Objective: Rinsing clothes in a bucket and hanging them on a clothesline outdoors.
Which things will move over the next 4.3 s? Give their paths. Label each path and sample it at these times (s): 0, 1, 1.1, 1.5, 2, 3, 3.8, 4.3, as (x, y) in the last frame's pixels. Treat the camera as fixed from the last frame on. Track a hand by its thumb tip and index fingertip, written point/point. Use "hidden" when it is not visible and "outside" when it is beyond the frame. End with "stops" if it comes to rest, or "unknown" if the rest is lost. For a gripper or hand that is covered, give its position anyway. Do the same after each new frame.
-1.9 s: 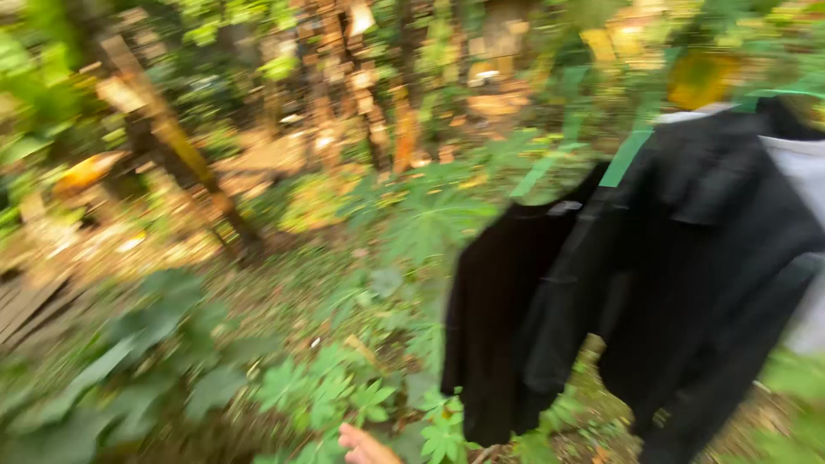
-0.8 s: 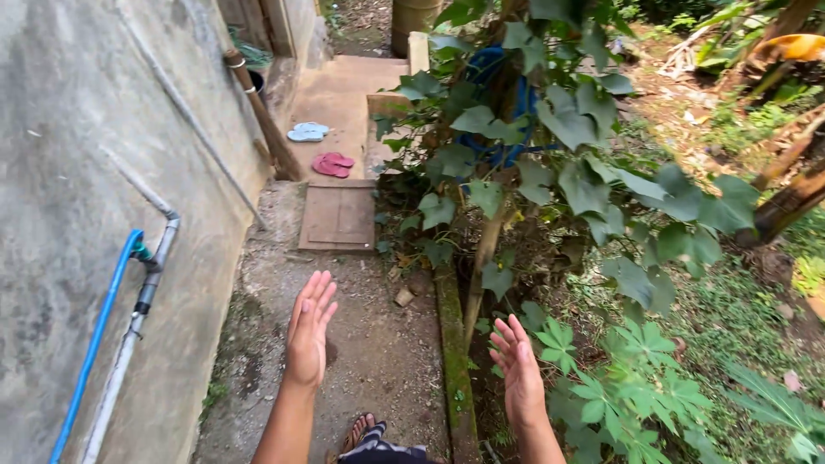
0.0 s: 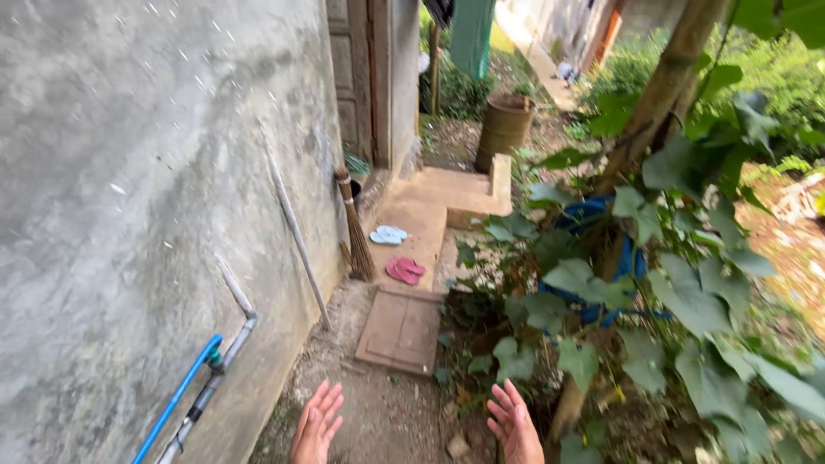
left hand: (311, 405)/(323, 381) (321, 283)/(330, 271) (319, 261)/(328, 249) (302, 225)/(311, 222) (334, 197)/(343, 196) (378, 112)/(382, 115) (362, 83)/(366, 86) (363, 86)/(364, 88)
right hand: (520, 398)/(509, 378) (488, 294)/(485, 289) (482, 274)/(479, 270) (447, 244)/(445, 244) (457, 229)/(453, 230) (461, 132)/(457, 137) (429, 89)/(424, 94) (425, 83)/(418, 88)

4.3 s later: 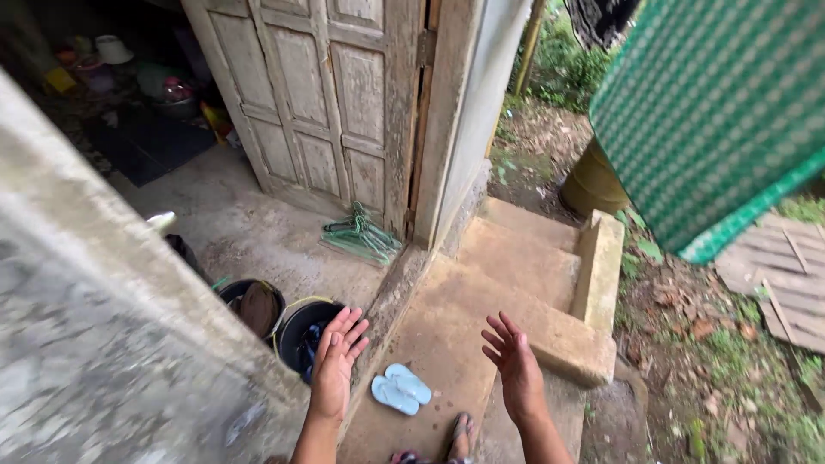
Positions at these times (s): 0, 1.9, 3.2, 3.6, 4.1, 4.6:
left hand: (335, 333)/(348, 309) (315, 221)/(298, 221) (353, 250)/(337, 260) (324, 287)/(313, 291) (328, 320)/(322, 323) (324, 338)/(321, 339)
right hand: (525, 334)/(503, 312) (368, 185)/(357, 181) (353, 188)/(338, 197) (340, 223)/(330, 232) (338, 278)/(332, 285) (339, 329)/(334, 331)

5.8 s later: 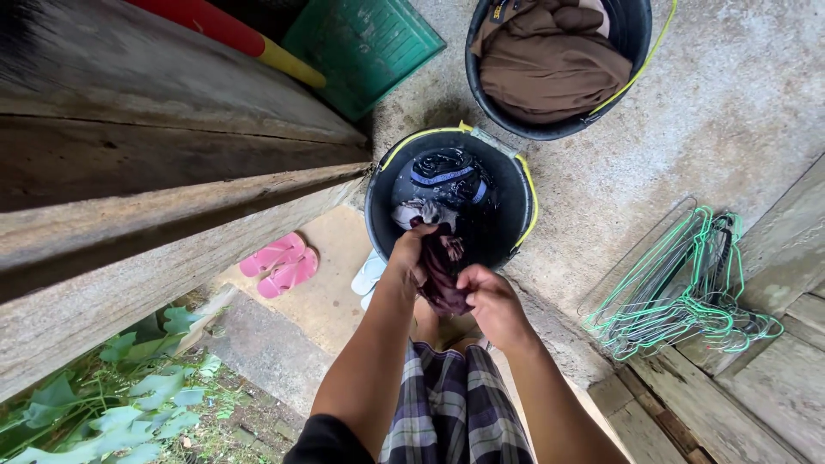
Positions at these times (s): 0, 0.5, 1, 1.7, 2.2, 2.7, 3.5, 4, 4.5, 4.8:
maroon underwear: (441, 273) (459, 242) (455, 256) (453, 238) (448, 248) (455, 236) (446, 239) (448, 242) (521, 391) (482, 294)
left hand: (435, 222)/(447, 231) (446, 222)/(461, 225) (452, 211)/(458, 215) (470, 222)/(461, 228) (434, 214)/(450, 221) (460, 227)/(448, 238) (455, 213)/(448, 223) (430, 206)/(427, 222) (514, 416)/(512, 408) (567, 329)/(522, 335)
right hand: (468, 301)/(458, 288) (488, 233)/(464, 225) (474, 237)/(456, 228) (481, 211)/(458, 215) (452, 220)/(455, 224) (490, 207)/(475, 214) (459, 214)/(447, 215) (461, 241)/(465, 238) (448, 281)/(433, 309) (473, 237)/(459, 245)

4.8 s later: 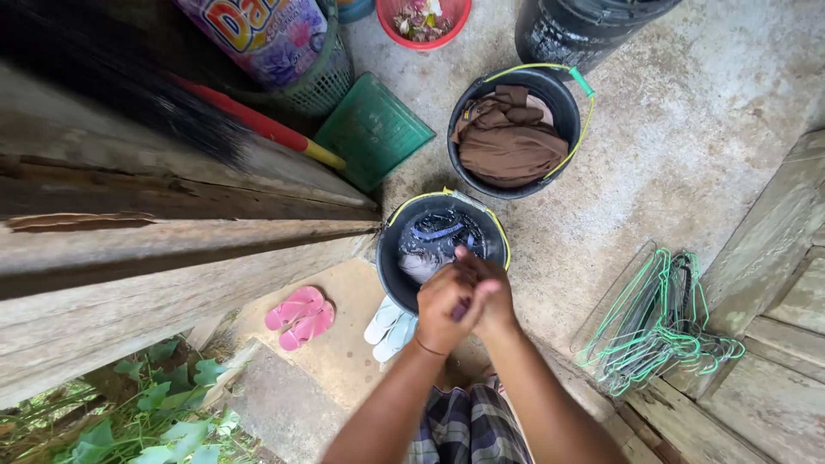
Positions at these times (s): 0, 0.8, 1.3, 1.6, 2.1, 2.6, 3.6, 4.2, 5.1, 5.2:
maroon underwear: (462, 296) (477, 289) (463, 315) (451, 336) hidden hidden outside outside outside outside
left hand: (508, 302)/(480, 309) (465, 241)/(464, 260) outside (436, 282)/(433, 310) (506, 292)/(503, 295) (505, 279)/(495, 268) outside/(435, 455) outside unknown
right hand: (456, 261)/(445, 266) (479, 282)/(482, 282) (458, 358)/(410, 378) (485, 296)/(481, 314) (432, 445)/(457, 443) (420, 442)/(436, 440) (537, 406)/(516, 396) outside outside outside

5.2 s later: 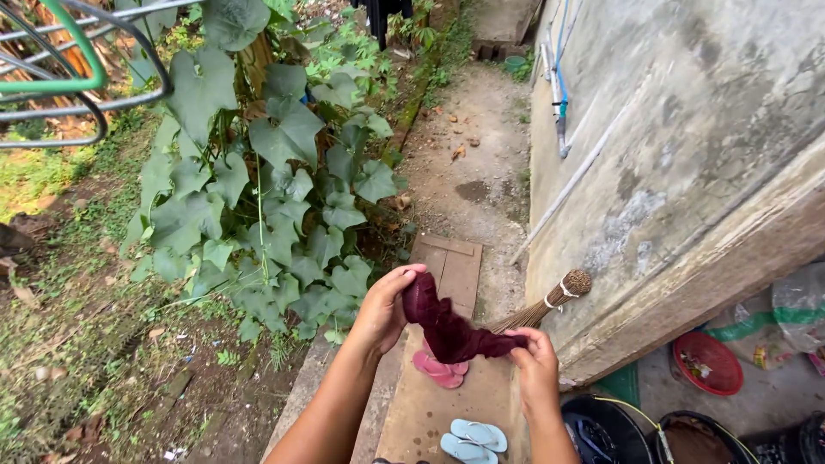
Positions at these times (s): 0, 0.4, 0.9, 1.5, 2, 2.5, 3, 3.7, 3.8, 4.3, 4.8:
maroon underwear: (450, 331) (442, 355) (467, 344) (492, 365) (504, 318) (479, 333) (470, 316) (475, 326) (478, 337) (471, 330) (476, 323)
left hand: (409, 273)/(423, 267) (467, 288)/(473, 283) (459, 300)/(466, 270) (427, 315)/(433, 311) (432, 288)/(431, 286) (382, 267)/(373, 251) (376, 242)/(362, 264) (364, 265)/(382, 259) (379, 268)/(395, 267) (390, 266)/(379, 268) (388, 247)/(377, 249)
right hand: (517, 344)/(519, 334) (455, 337)/(454, 319) (496, 345)/(471, 345) (560, 317)/(519, 316) (576, 342)/(563, 330) (594, 343)/(593, 337) (586, 342)/(578, 332) (575, 330)/(546, 321) (580, 327)/(560, 324) (575, 339)/(552, 327) (556, 345)/(562, 334)

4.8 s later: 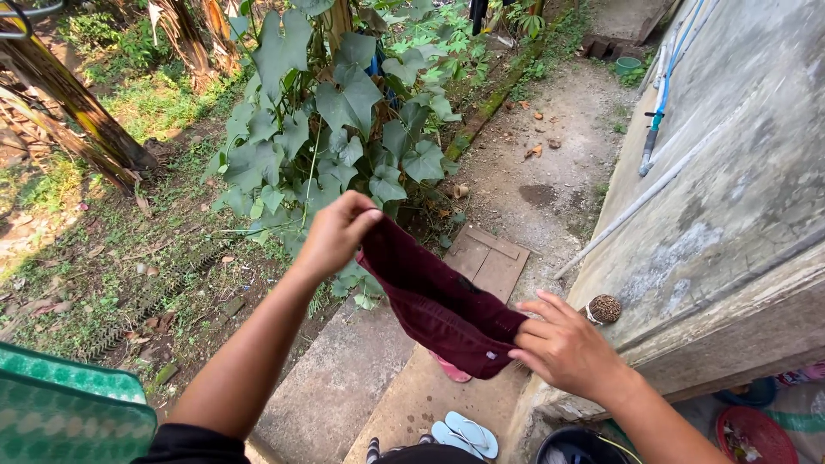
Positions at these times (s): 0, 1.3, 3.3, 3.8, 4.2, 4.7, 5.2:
maroon underwear: (436, 303) (452, 286) (301, 295) (306, 296) (311, 297) (318, 299) (368, 312)
green wire hanger: hidden hidden hidden outside outside outside (483, 226)
left hand: (372, 211)/(364, 211) (359, 277)/(363, 262) (292, 278)/(288, 272) unknown
right hand: (512, 348)/(521, 339) (552, 260)/(556, 256) outside outside unknown

